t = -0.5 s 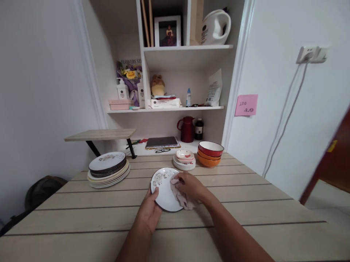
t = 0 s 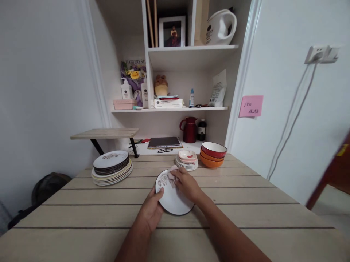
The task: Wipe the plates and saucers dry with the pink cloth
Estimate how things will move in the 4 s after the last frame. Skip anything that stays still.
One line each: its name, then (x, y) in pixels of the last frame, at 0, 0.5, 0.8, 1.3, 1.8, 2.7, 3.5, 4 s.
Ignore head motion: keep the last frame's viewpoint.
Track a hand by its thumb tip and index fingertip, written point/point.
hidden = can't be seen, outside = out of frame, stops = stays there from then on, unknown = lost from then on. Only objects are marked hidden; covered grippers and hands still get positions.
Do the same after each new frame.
pink cloth: (174, 178) (168, 176) (182, 188) (166, 196) (186, 206) (184, 212) (186, 214) (168, 188)
left hand: (167, 189)/(164, 180) (168, 190)/(166, 180) (166, 188)/(164, 181) (164, 185)/(166, 180) (164, 187)/(163, 181) (163, 186)/(165, 181) stops
right hand: (177, 182)/(170, 174) (174, 182)/(166, 178) (184, 183)/(180, 182) (170, 193)/(163, 191) (181, 201)/(179, 196) (179, 205)/(175, 199) (179, 207)/(176, 201) (173, 202)/(165, 182)

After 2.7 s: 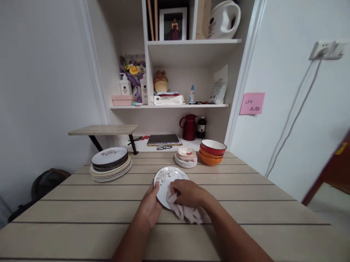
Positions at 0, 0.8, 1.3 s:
pink cloth: (182, 208) (184, 210) (167, 184)
right hand: (177, 201)/(173, 195) (178, 203)/(174, 197) (172, 198)/(164, 179)

